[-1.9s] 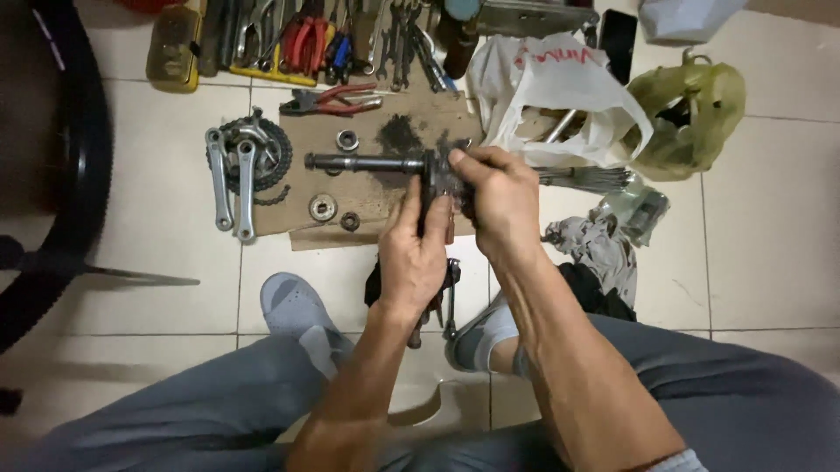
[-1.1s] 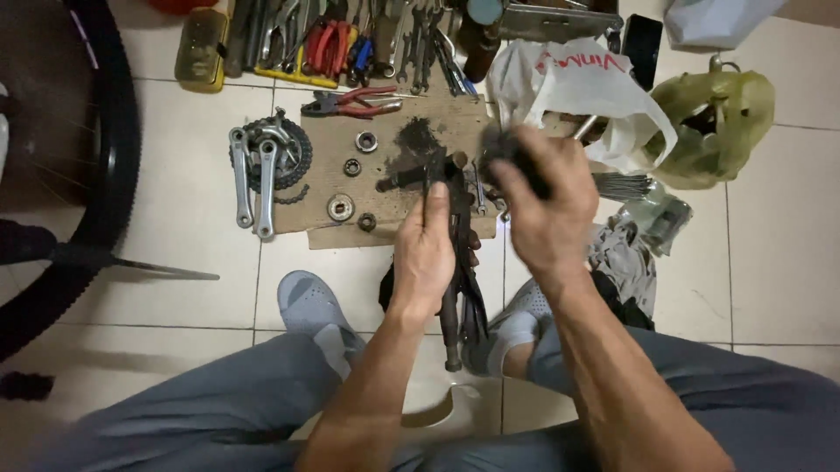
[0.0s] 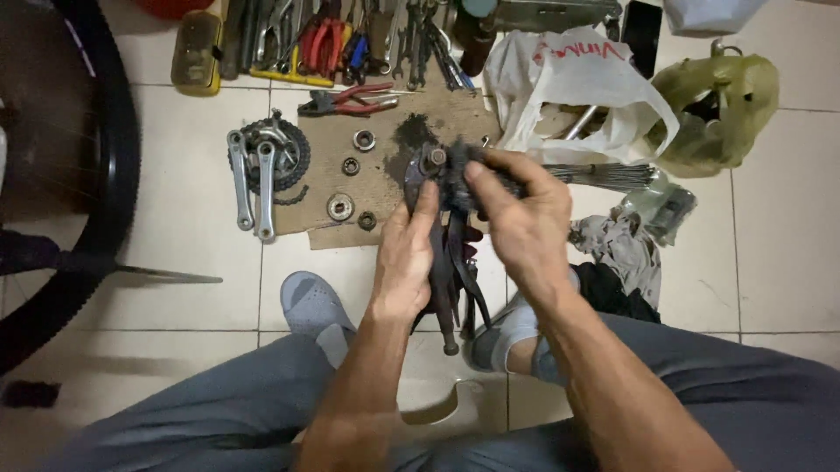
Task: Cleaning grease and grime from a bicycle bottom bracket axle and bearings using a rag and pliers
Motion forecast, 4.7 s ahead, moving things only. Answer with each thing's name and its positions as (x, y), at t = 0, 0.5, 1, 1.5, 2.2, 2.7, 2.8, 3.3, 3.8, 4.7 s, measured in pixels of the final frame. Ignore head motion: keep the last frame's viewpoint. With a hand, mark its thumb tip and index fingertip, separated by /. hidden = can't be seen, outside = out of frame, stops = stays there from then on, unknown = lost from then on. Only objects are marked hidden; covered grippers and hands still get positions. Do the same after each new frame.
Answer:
dark locking pliers: (444, 236) (445, 243) (447, 232) (450, 221) (441, 205) (452, 205) (454, 203) (453, 206) (459, 203) (466, 205)
bottom bracket axle: (434, 159) (439, 164) (454, 168) (415, 146) (392, 147) (403, 147) (403, 148) (400, 151) (409, 146) (412, 149)
steel wool scouring pad: (470, 173) (477, 171) (494, 147) (516, 148) (511, 156) (498, 171) (500, 173) (483, 183) (509, 178) (506, 200)
left hand: (431, 170)/(440, 195) (434, 181)/(442, 209) (446, 181)/(451, 213) (433, 184)/(460, 206) (449, 196)/(447, 169) (460, 195)/(459, 168) (466, 199)/(459, 171) (468, 204)/(455, 175) (477, 204)/(462, 173) (476, 206)/(472, 177)
right hand: (460, 167)/(467, 151) (459, 166)/(466, 153) (486, 155)/(492, 133) (509, 149)/(523, 109) (521, 144)/(545, 104) (480, 183)/(494, 153) (487, 174)/(497, 161) (493, 160)/(476, 170) (503, 175)/(508, 158) (506, 157)/(493, 195)

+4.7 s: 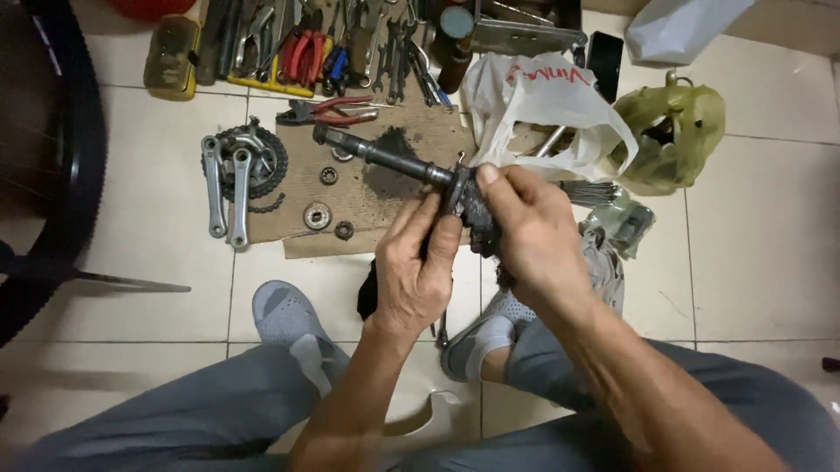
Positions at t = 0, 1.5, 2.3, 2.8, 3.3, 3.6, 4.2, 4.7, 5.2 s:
dark locking pliers: (442, 214) (444, 199) (448, 211) (439, 212) (449, 210) (451, 209) (442, 236) (443, 263) (482, 284)
bottom bracket axle: (391, 159) (398, 149) (387, 165) (385, 155) (396, 158) (396, 161) (434, 160) (470, 191) (527, 217)
steel wool scouring pad: (480, 210) (490, 179) (502, 196) (493, 213) (500, 213) (501, 215) (520, 183) (510, 208) (588, 197)
left hand: (451, 215)/(448, 188) (445, 200)/(456, 184) (465, 224)/(452, 177) (454, 216)/(441, 178) (462, 220)/(452, 180) (468, 216)/(456, 176) (410, 169)/(445, 184) (446, 186)/(479, 214) (523, 285)/(512, 268)
right hand: (480, 169)/(468, 205) (476, 189)/(491, 156) (497, 191)/(512, 156) (486, 199)/(492, 169) (491, 189)/(497, 171) (493, 182)/(490, 174) (515, 164)/(532, 120) (480, 215)/(478, 171) (575, 202)/(550, 162)

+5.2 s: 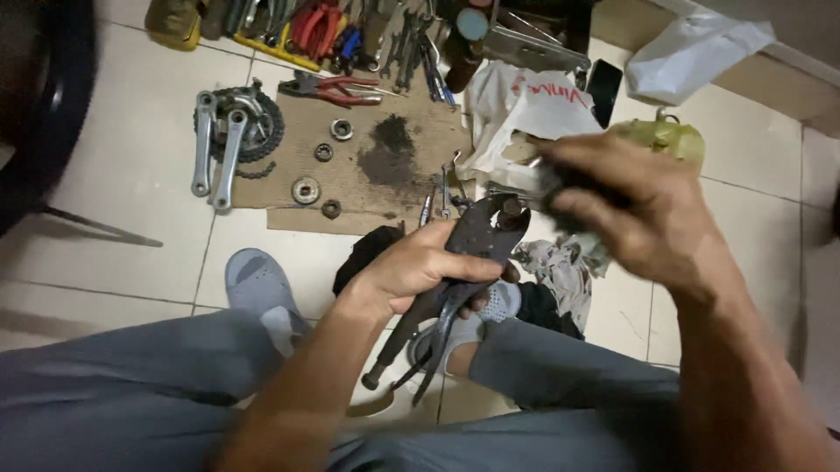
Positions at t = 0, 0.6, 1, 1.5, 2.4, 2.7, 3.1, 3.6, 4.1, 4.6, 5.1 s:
dark locking pliers: (459, 269) (436, 281) (430, 263) (444, 254) (386, 182) (387, 150) (474, 8) outside outside outside outside
bottom bracket axle: (511, 210) (494, 222) (512, 217) (534, 199) (478, 226) (443, 228) (370, 232) (341, 224) (327, 191) (323, 153) (314, 145)
steel wool scouring pad: (571, 194) (530, 219) (539, 238) (554, 233) (508, 259) (537, 241) (496, 243) (501, 237) (482, 221) (497, 221) (514, 204)
left hand: (498, 273)/(489, 257) (474, 266)/(488, 254) (433, 171)/(497, 241) (423, 180)/(501, 192) (389, 165)/(430, 171) (378, 89)/(405, 147) outside/(486, 122) outside/(492, 128) outside/(489, 98) outside/(533, 43) outside/(524, 10)
right hand: (560, 196)/(541, 157) (508, 221)/(503, 197) (511, 218)/(505, 206) (541, 199)/(534, 187) (488, 234)/(488, 215) (520, 236)/(538, 201) (495, 244)/(504, 213) (501, 196)/(520, 157) (466, 242)/(485, 192) (455, 193)/(457, 187) (506, 146)/(477, 131)

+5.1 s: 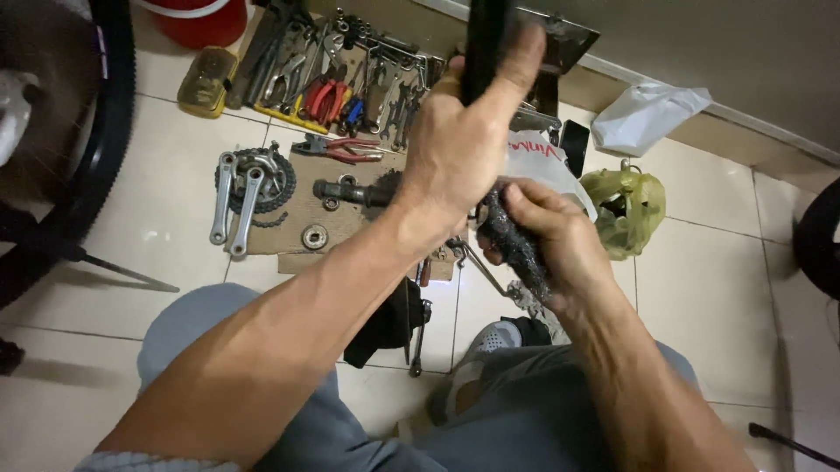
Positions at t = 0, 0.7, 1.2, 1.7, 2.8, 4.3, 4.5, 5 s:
dark locking pliers: (486, 59) (529, 67) (551, 78) (490, 56) (448, 17) (393, 33) (382, 59) (400, 112)
bottom bracket axle: (374, 195) (372, 187) (383, 174) (373, 180) (376, 144) (483, 173) (459, 165) (419, 221)
steel wool scouring pad: (512, 239) (508, 263) (507, 263) (481, 237) (514, 206) (518, 198) (538, 190) (505, 184)
left hand: (527, 54)/(513, 108) (560, 99)/(515, 135) (579, 130)/(523, 126) (531, 71)/(506, 133) (508, 31)/(504, 90) outside/(445, 45) outside/(412, 46) (391, 22)/(428, 88)
right hand: (504, 195)/(480, 184) (486, 224)/(481, 220) (489, 227)/(487, 222) (472, 221)/(467, 213) (513, 189)/(511, 153) (523, 168)/(513, 142) (521, 190)/(518, 134) (492, 191)/(488, 162)

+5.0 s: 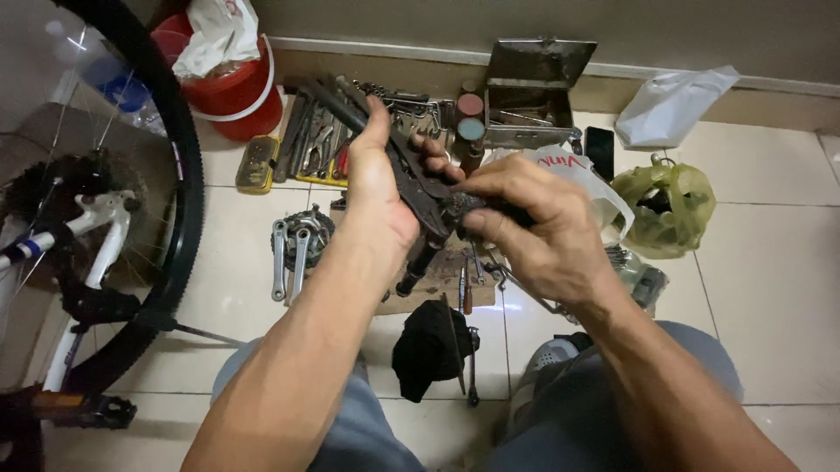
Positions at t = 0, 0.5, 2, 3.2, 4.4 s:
dark locking pliers: (394, 164) (390, 133) (403, 138) (380, 139) (420, 229)
bottom bracket axle: (427, 253) (465, 209) (476, 222) (455, 219) (456, 264)
steel wool scouring pad: (479, 210) (500, 206) (515, 209) (519, 206) (514, 306)
left hand: (373, 96)/(412, 140) (365, 85)/(418, 119) (398, 107)/(442, 129) (343, 95)/(409, 125) (392, 184)/(432, 199)
right hand: (467, 218)/(462, 194) (483, 209)/(476, 190) (501, 180)/(507, 189) (496, 198)/(494, 196) (507, 310)/(514, 297)

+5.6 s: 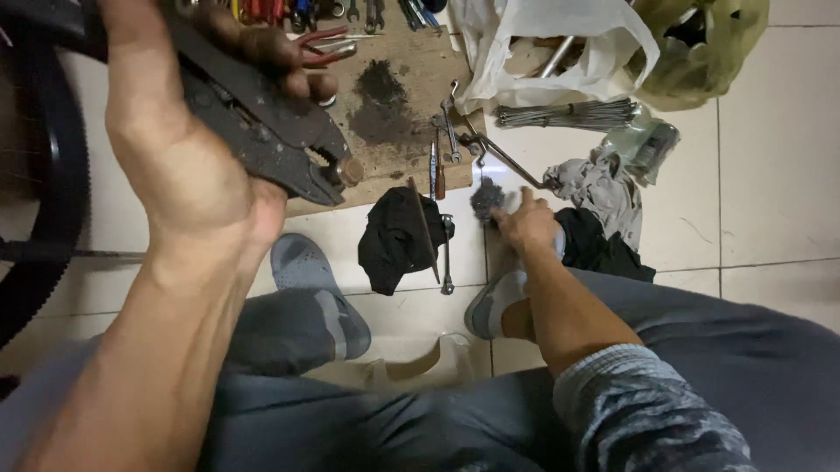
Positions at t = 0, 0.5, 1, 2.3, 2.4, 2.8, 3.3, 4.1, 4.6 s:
dark locking pliers: (230, 98) (241, 68) (218, 78) outside outside outside outside outside outside
bottom bracket axle: (345, 172) (352, 142) (336, 152) (217, 222) (214, 211) hidden hidden (188, 205) (371, 176)
steel wool scouring pad: (488, 199) (473, 153) (455, 172) hidden hidden hidden hidden hidden hidden
black rag: (400, 239) (400, 239) (400, 239) (389, 200) (406, 200) (423, 169) (391, 190) (421, 223) (479, 188)
thin rusty metal file: (425, 231) (425, 231) (424, 218) (429, 271) stops
left hand: outside/(231, 40) outside/(254, 19) outside/(237, 28) outside/(331, 26) outside/(335, 27) outside/(295, 12) outside/(290, 10) outside/(362, 12) outside
right hand: (489, 210)/(520, 191) (476, 196)/(481, 189) (425, 238)/(418, 228) (388, 158)/(403, 158) (401, 116)/(409, 137) (450, 116)/(438, 112) (413, 156)/(412, 117) (412, 128)/(417, 159) (510, 139)/(496, 101)

